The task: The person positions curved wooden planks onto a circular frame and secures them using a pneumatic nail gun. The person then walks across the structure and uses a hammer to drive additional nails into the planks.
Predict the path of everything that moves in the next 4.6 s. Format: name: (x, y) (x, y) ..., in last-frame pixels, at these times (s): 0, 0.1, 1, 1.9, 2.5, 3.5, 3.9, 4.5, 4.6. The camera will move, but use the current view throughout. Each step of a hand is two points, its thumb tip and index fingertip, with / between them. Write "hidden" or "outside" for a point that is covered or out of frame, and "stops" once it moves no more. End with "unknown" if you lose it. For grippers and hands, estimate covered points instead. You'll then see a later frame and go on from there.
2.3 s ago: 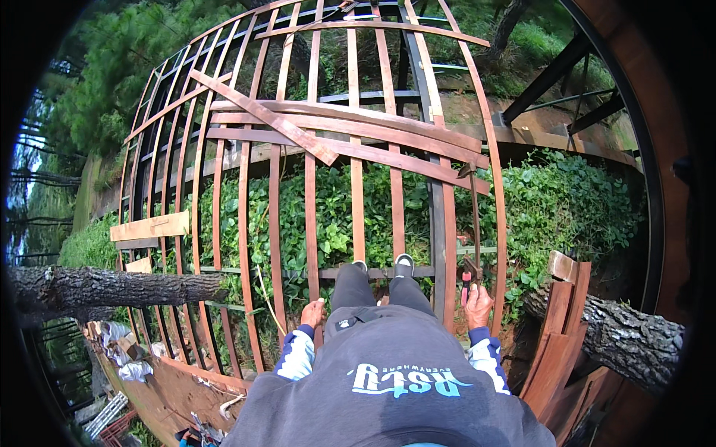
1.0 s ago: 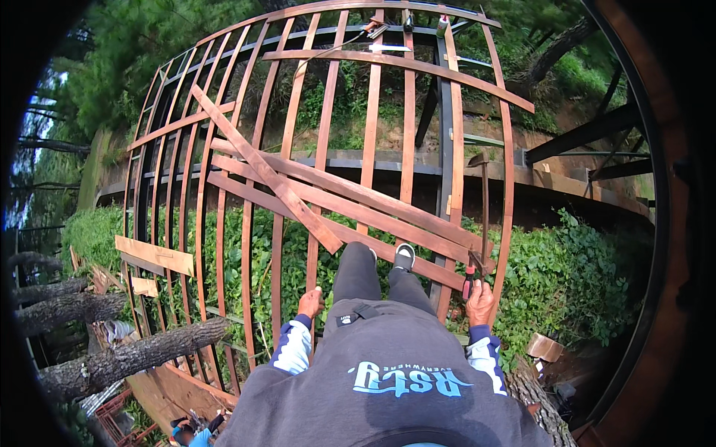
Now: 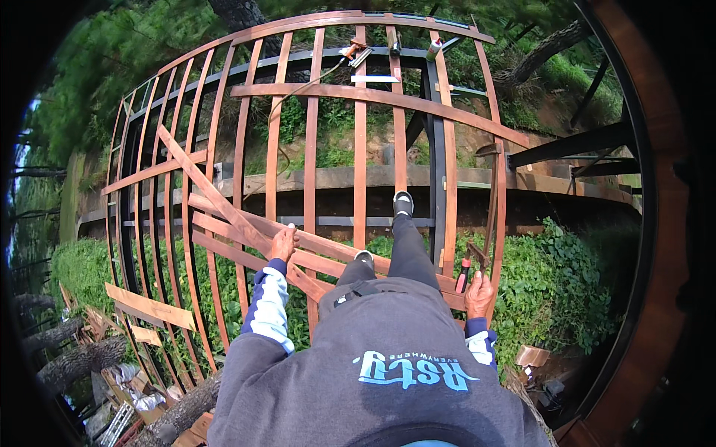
metal bar clamp with red handle: (490, 218) (488, 200) (460, 79) (417, 18) outside outside outside (344, 18) (343, 20)
left hand: (291, 226)/(296, 231) (298, 231)/(302, 237) (342, 217)/(347, 223) (311, 140)/(310, 148) (300, 99)/(302, 107) (255, 67)/(257, 73) (236, 42)/(236, 47) (297, 21)/(297, 21) (308, 20)/(309, 18)
right hand: (476, 272)/(473, 283) (479, 255)/(478, 266) (470, 119)/(471, 129) (424, 39)/(427, 47) outside/(405, 3) outside outside (334, 22)/(334, 26) (334, 26)/(334, 29)

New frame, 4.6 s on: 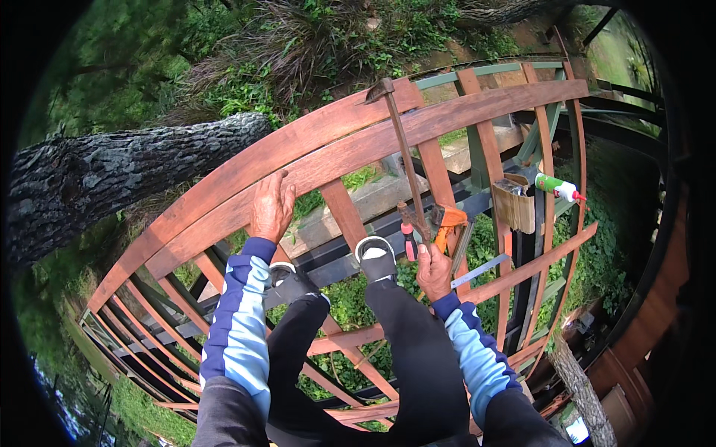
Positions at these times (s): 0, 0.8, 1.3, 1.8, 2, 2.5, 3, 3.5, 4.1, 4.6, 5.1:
metal bar clamp with red handle: (412, 179) (394, 155) (419, 156) (411, 151) (425, 155) (443, 162) (444, 163) (443, 162) (437, 157) (400, 149) (390, 150)
small thin wooden spacer strip: hidden (371, 95) (371, 95) (371, 95) (375, 93) (394, 82) (406, 99) (415, 101) stops
left hand: (291, 190)/(284, 174) (323, 126)/(309, 104) (339, 99)/(339, 87) (360, 99)/(359, 89) (369, 99)/(367, 90) (393, 92)/(389, 89) (411, 103)/(412, 98) (414, 106)/(413, 101) (402, 108)/(401, 98) (321, 101)/(318, 92) (330, 108)/(328, 98)
right hand: (420, 247)/(423, 256) (398, 211)/(399, 221) (412, 213)/(410, 224) (408, 208)/(407, 220) (416, 211)/(413, 223) (427, 216)/(422, 226) (428, 218)/(422, 229) (429, 218)/(423, 229) (425, 216)/(421, 227) (404, 203)/(405, 214) (398, 201)/(404, 213)

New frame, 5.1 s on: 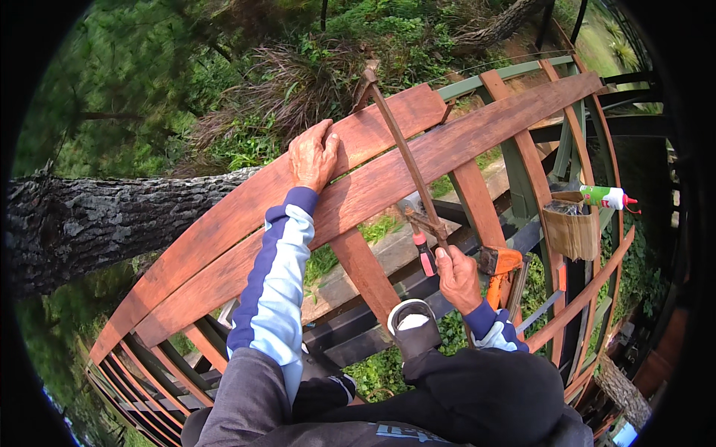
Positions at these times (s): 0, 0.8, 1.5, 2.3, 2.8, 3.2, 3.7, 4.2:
metal bar clamp with red handle: (418, 181) (417, 190) (407, 182) (414, 197) stops
left hand: (333, 135)/(330, 124) (334, 141)/(329, 128) (412, 193)/(411, 187) (410, 219)/(410, 210) (422, 240)/(420, 216) (417, 228)/(413, 204) (414, 226)/(413, 203) (419, 210)/(423, 205)
right hand: (438, 250)/(446, 265) (435, 247)/(440, 263) (429, 246)/(436, 258) stops

